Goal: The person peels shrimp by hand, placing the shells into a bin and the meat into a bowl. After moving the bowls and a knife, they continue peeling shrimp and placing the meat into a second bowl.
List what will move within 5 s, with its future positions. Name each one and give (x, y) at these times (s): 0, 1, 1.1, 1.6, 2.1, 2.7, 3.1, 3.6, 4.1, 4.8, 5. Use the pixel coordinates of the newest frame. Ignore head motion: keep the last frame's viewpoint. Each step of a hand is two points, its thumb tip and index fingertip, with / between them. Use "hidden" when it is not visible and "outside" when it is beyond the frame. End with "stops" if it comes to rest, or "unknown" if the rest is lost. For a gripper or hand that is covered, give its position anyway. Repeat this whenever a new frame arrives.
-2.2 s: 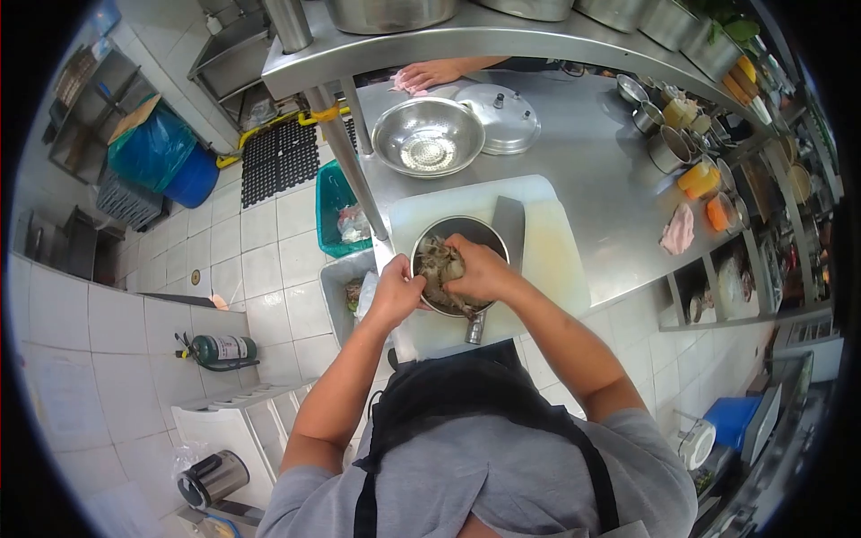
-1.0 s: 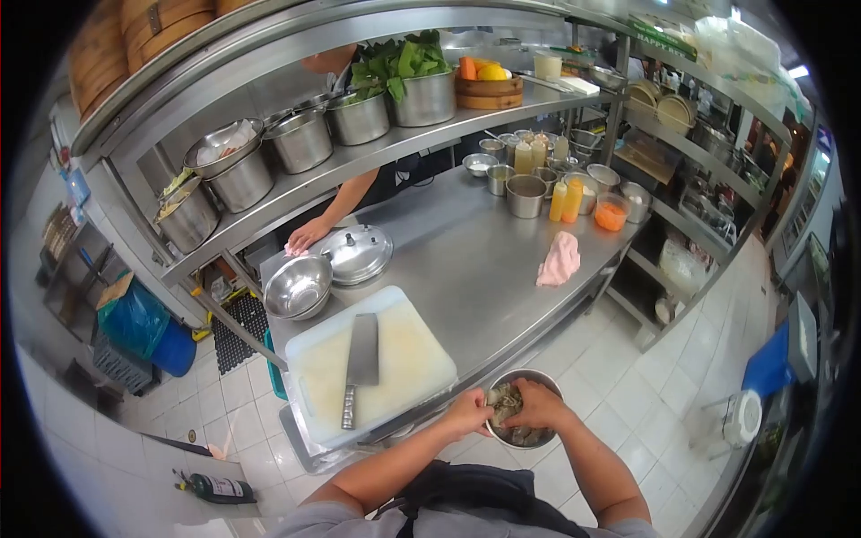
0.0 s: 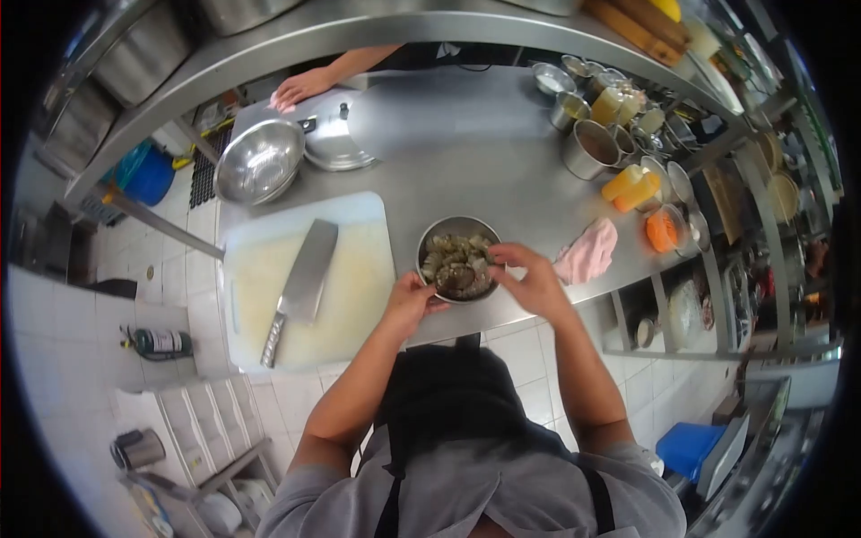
small steel bowl for shells: hidden hidden hidden (634, 265) (634, 265) (634, 265) (634, 265) hidden hidden (638, 289) (627, 342)
left hand: (433, 286)/(429, 284) (405, 509)/(409, 508) (390, 485)/(390, 485) (420, 490)/(413, 486) (477, 478)/(471, 477) (468, 483)/(460, 483) (478, 447)/(471, 445) (510, 461)/(507, 465) (542, 438)/(530, 444) (472, 406)/(468, 406) (478, 357)/(471, 352)
right hand: (490, 275)/(490, 255) (610, 306)/(595, 305) (611, 346)/(597, 345) (613, 416)/(609, 415) (606, 466)/(601, 465) (625, 412)/(623, 413) (630, 350)/(629, 352) (613, 261)/(613, 254) (619, 265)/(618, 256) (644, 301)/(644, 298) (642, 347)/(641, 343)

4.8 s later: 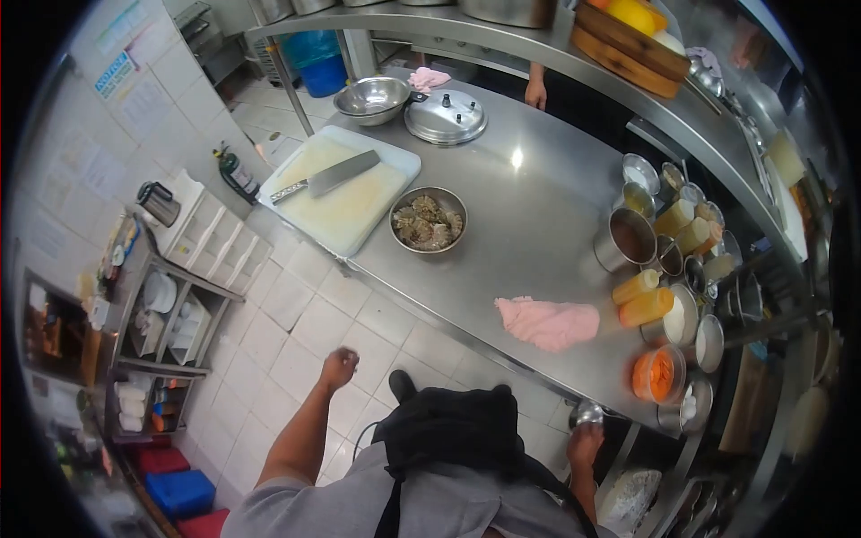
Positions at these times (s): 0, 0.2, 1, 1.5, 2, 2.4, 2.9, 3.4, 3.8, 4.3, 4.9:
small steel bowl for shells: (587, 416) (517, 434) (494, 257) stops
raw grey shrimp: hidden hidden (437, 230) (433, 198) (427, 207) (426, 220) (424, 222) (426, 224) (430, 221) (425, 214) (427, 213)
left hand: (356, 356)/(355, 356) (374, 295)/(375, 290) (433, 240)/(433, 234) (421, 202)/(422, 212) (424, 212)/(414, 222) (422, 222)/(419, 228) (417, 224)/(414, 234) (424, 216)/(421, 224) (423, 212)/(424, 208) stops
right hand: (582, 429)/(584, 428) (523, 449)/(527, 446) (470, 261)/(475, 243) (437, 206)/(442, 195) (429, 218)/(437, 206) (432, 232)/(436, 227) (430, 233)/(433, 229) (435, 215)/(438, 216) (439, 211)/(442, 215) (427, 209)/(427, 213) (428, 213)/(429, 219)

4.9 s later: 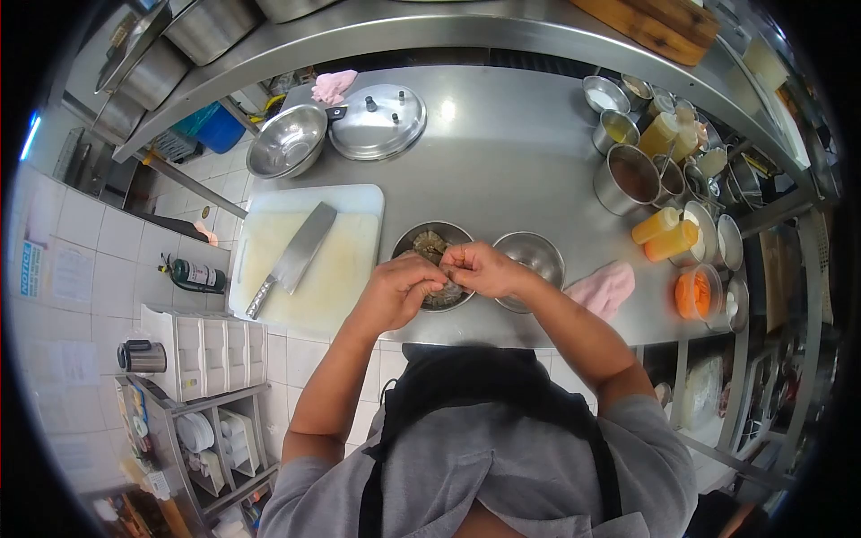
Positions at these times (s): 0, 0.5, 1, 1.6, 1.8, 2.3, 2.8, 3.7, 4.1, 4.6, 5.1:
raw grey shrimp: (445, 280) (446, 272) (435, 262) (449, 273) (451, 274) (449, 272) (448, 254) (455, 264) (460, 266) stops
left hand: (437, 286)/(438, 280) (442, 284)/(441, 273) (431, 273)/(429, 257) (445, 289)/(451, 278) (445, 289)/(451, 278) (438, 279)/(442, 267) (431, 257)/(437, 254) (444, 262)/(447, 264) (449, 263)/(450, 270) (456, 264)/(456, 263) (452, 268)/(454, 263)
right hand: (443, 274)/(446, 279) (443, 258)/(448, 264) (442, 265)/(434, 258) (453, 284)/(443, 279) (452, 278)/(440, 273) (458, 274)/(439, 260) (463, 259)/(450, 250) (443, 274)/(448, 275) (453, 279)/(454, 275) (456, 276)/(458, 276) (454, 283)/(455, 283)

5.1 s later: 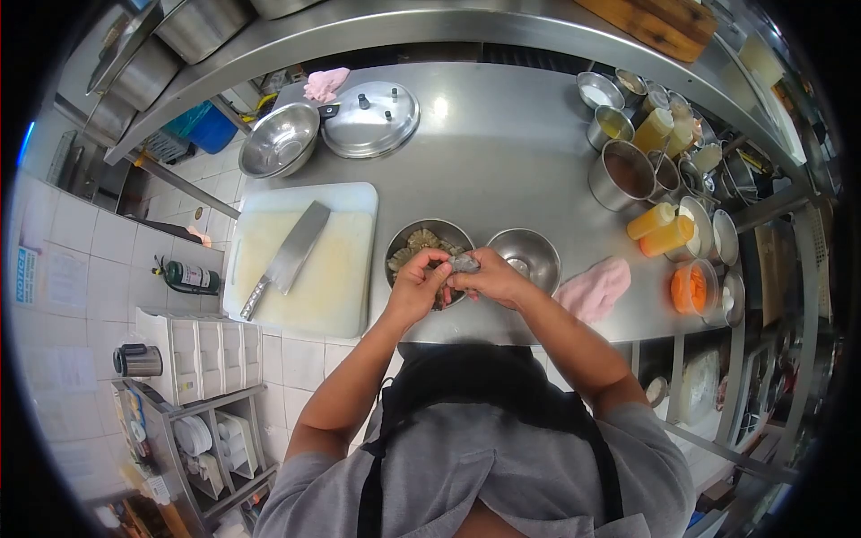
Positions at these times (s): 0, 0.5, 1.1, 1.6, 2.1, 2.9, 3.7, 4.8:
raw grey shrimp: (459, 265) (460, 261) (435, 270) (432, 275) (441, 260) (440, 253) (471, 260) hidden
left hand: (447, 266)/(449, 261) (446, 264)/(447, 258) (435, 274)/(437, 260) (440, 279)/(437, 273) (444, 265)/(439, 262) (444, 256)/(439, 249) (474, 268)/(471, 265) (428, 246)/(427, 232)
right hand: (450, 281)/(451, 281) (463, 276)/(467, 275) (458, 272)/(455, 257) (449, 270)/(449, 265) (454, 257)/(461, 257) (489, 255)/(499, 258) (480, 270)/(481, 265) (546, 243)/(546, 252)

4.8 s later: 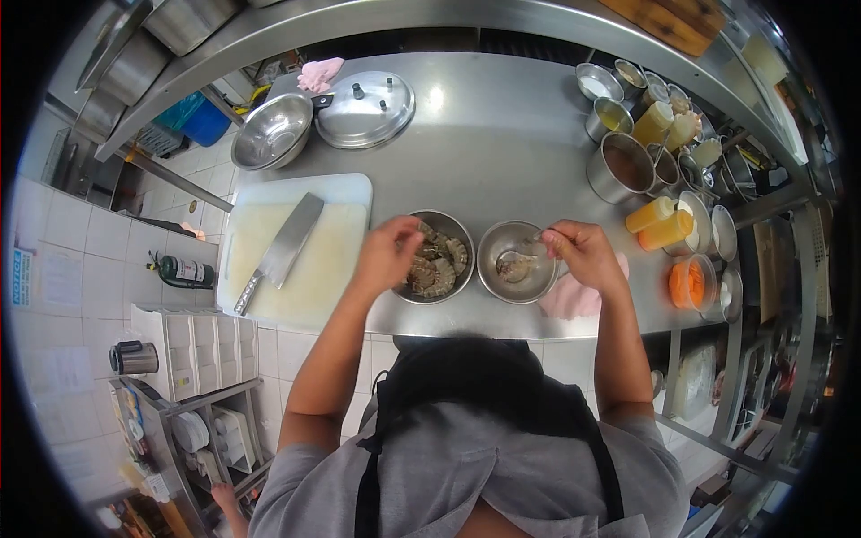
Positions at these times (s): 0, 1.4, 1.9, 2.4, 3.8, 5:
raw grey shrimp: hidden (438, 251) (431, 259) (422, 260) (429, 246) (436, 264)
left hand: (423, 239)/(422, 225) (419, 261)/(430, 264) (423, 263)/(426, 279) (416, 268)/(416, 276) (409, 251)/(412, 243) (439, 291)/(443, 278)
right hand: (545, 236)/(544, 246) (449, 260)/(445, 244) (443, 264)/(436, 244) (435, 276)/(436, 268) (440, 244)/(431, 245) (440, 278)/(424, 268)

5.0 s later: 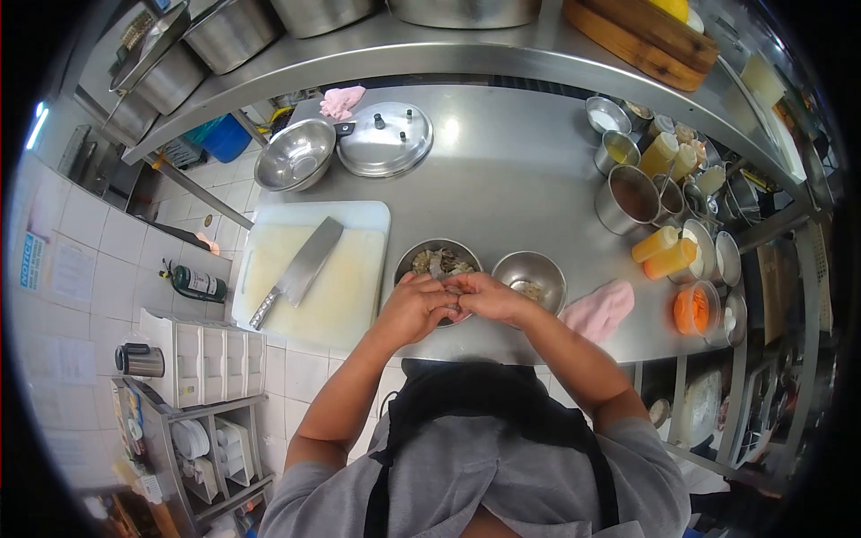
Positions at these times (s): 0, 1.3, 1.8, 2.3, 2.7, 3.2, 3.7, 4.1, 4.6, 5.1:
raw grey shrimp: (451, 291) (451, 278) (456, 276) (456, 280) (457, 282) (461, 282) (439, 283) (449, 290) (463, 270) (470, 270)
left hand: (452, 315)/(456, 303) (432, 276)/(436, 274) (440, 278)/(444, 281) (442, 279)/(445, 283) (443, 278)/(447, 284) (449, 282)/(452, 284) (438, 284)/(442, 273) (448, 297)/(444, 291) (460, 276)/(457, 271) (466, 275)/(460, 277)
right hand: (453, 304)/(439, 294) (463, 272)/(451, 270) (447, 284)/(450, 288) (448, 291)/(450, 289) (446, 293)/(445, 290) (468, 291)/(472, 280) (509, 286)/(516, 279) (460, 294)/(458, 286) (472, 272)/(478, 271) (478, 272)/(484, 271)

